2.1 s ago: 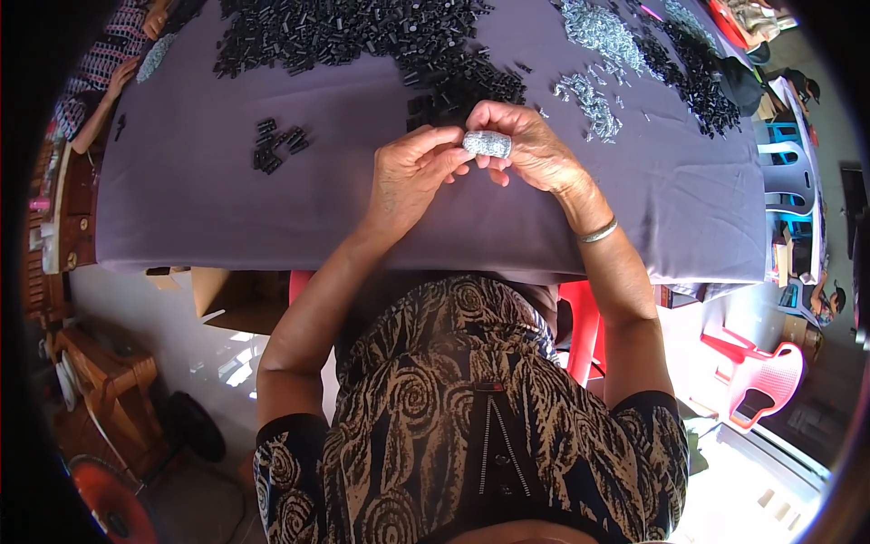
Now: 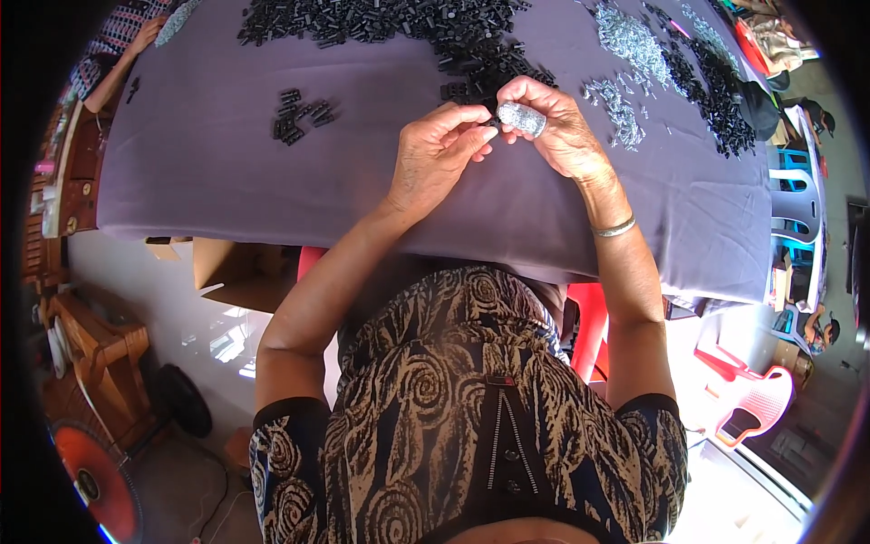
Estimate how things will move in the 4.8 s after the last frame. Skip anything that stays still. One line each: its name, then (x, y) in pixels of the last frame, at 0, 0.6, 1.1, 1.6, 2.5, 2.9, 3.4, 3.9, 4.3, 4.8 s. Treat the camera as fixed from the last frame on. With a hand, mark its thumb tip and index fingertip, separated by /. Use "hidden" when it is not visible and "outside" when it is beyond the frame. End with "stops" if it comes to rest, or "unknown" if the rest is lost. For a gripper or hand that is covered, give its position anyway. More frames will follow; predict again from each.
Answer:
small black plastic connector: (493, 121) (480, 116) (491, 113) (508, 118) (444, 111) (416, 110) (372, 114) (335, 120) stops
left hand: (490, 134)/(492, 118) (477, 127)/(479, 112) (483, 127)/(487, 113) (508, 133)/(507, 111) (523, 121)/(517, 107) (412, 121)/(410, 100) (377, 112)/(380, 80) (577, 120)/(585, 88) (577, 112)/(582, 85) (576, 119)/(573, 92)
right hand: (507, 111)/(500, 107) (485, 111)/(483, 109) (531, 85)/(504, 107) (525, 93)/(503, 142) (507, 100)/(511, 140) (487, 112)/(483, 129) (581, 117)/(582, 111) (589, 123)/(581, 114) (596, 111)/(585, 114) (600, 106)/(591, 107)

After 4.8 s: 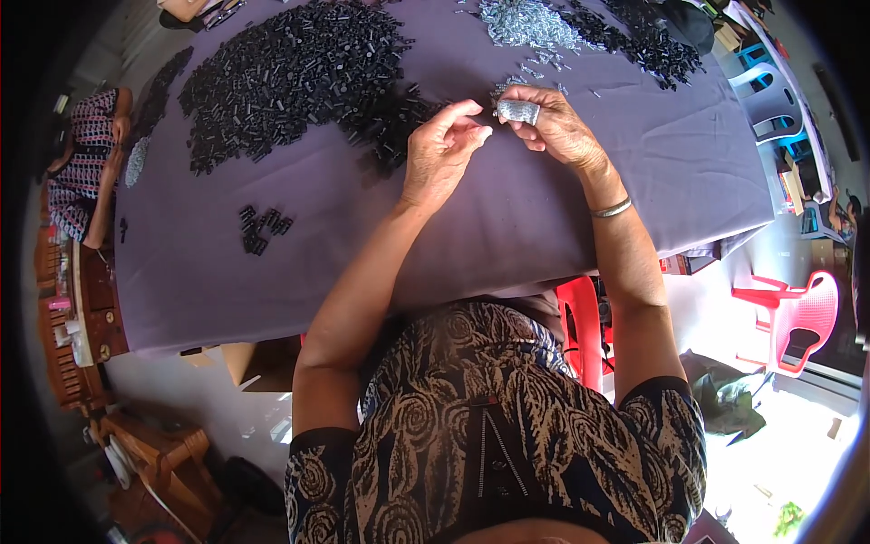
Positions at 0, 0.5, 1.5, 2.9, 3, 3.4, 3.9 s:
bunch of small silver metal pins: (498, 117) (489, 123) hidden (481, 127) (480, 127) (480, 123) hidden
left hand: (490, 132)/(479, 107) (494, 127)/(483, 101) (463, 120)/(464, 101) (486, 129)/(475, 99) (483, 130)/(473, 99) (478, 128)/(470, 100) (457, 131)/(466, 101)
right hand: (506, 108)/(501, 113) (498, 117)/(494, 123) (531, 98)/(518, 86) (487, 122)/(494, 126) (486, 123)/(493, 123) (504, 120)/(504, 115) (524, 97)/(512, 85)

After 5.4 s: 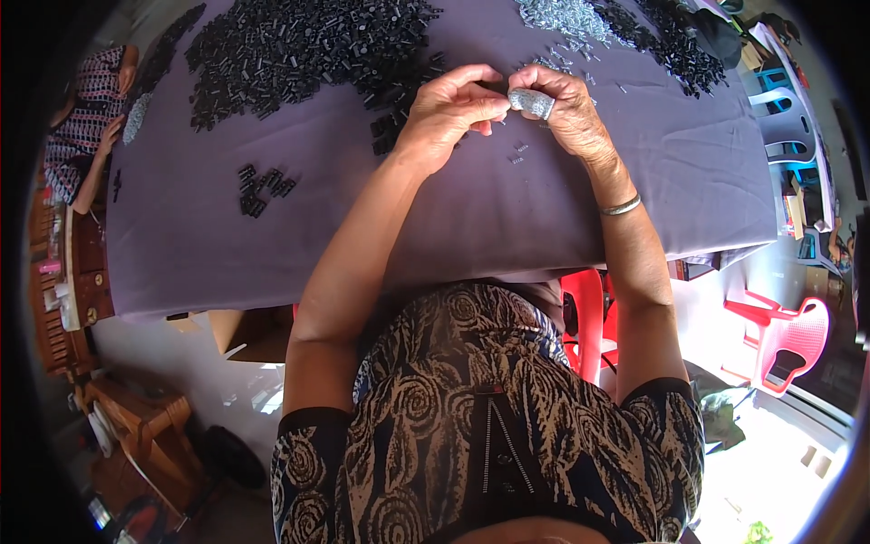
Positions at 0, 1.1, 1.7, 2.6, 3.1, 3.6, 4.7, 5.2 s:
left hand: (505, 105)/(502, 81) (503, 96)/(495, 65) (503, 93)/(499, 71) (502, 90)/(492, 64) (495, 84)/(486, 56) (479, 82)/(474, 57) (380, 169)/(375, 145) (435, 156)/(423, 124)
right hand: (512, 97)/(513, 92) (550, 80)/(545, 74) (563, 83)/(549, 71) (523, 95)/(524, 91) (558, 79)/(545, 66) (594, 67)/(583, 71) (487, 122)/(473, 113) (477, 127)/(472, 117)

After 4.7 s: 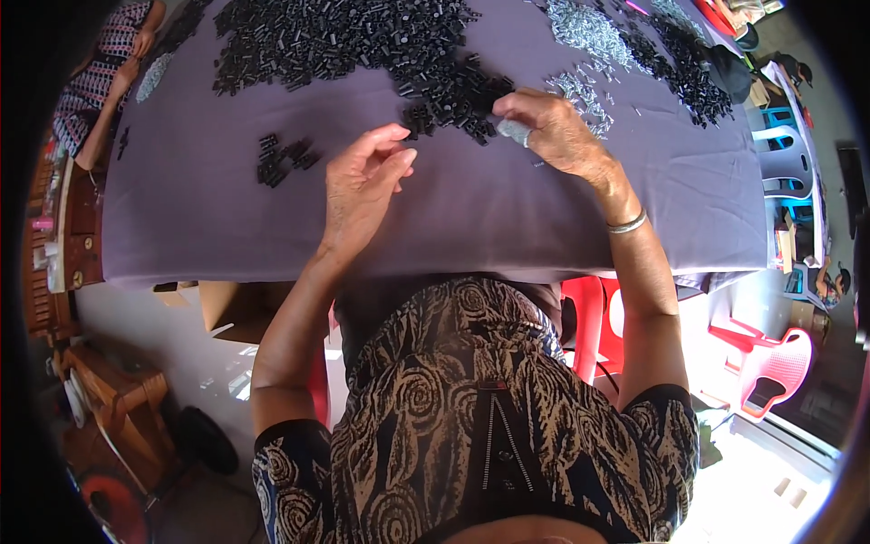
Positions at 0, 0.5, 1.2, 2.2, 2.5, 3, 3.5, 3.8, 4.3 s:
small black plastic connector: hidden hidden (468, 153) (465, 140) (468, 142) (468, 145) (468, 146) (471, 146) (440, 126)
left hand: (409, 155)/(406, 131) (462, 150)/(454, 118) (468, 164)/(472, 149) (466, 151)/(469, 134) (468, 152)/(471, 133) (471, 153)/(472, 141) (472, 156)/(473, 143) (474, 157)/(474, 143) (441, 136)/(440, 117)
right hand: (513, 126)/(500, 116) (502, 129)/(498, 119) (504, 141)/(496, 127) (529, 124)/(527, 117) (537, 123)/(521, 114) (522, 134)/(516, 126) (488, 138)/(487, 134) (484, 143)/(482, 137) (532, 91)/(530, 84)

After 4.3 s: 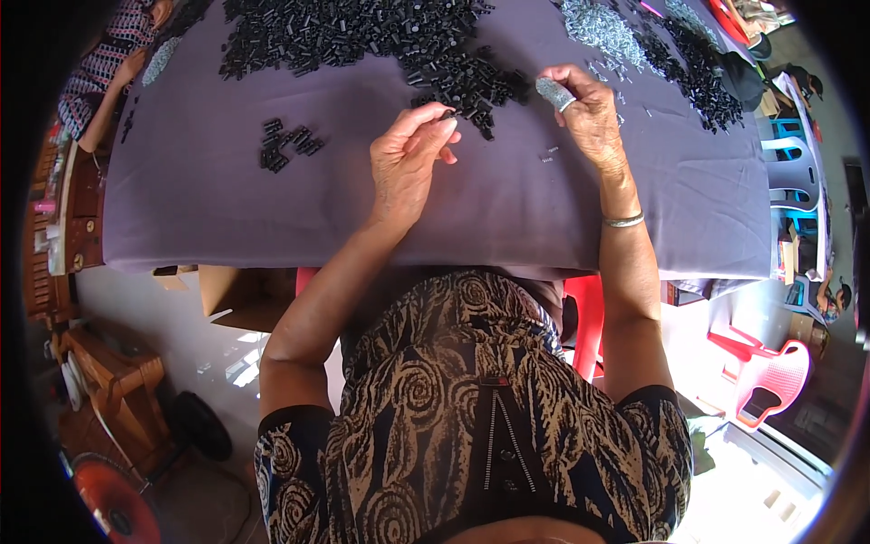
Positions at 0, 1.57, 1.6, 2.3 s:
small black plastic connector: (447, 116) (473, 127) (474, 128) (476, 136)
left hand: (448, 125)/(448, 106) (472, 141)/(473, 126) (472, 141)/(473, 126) (473, 145)/(479, 133)
right hand: (542, 85)/(540, 78) (490, 122)/(482, 115) (490, 123)/(482, 117) (490, 133)/(489, 120)

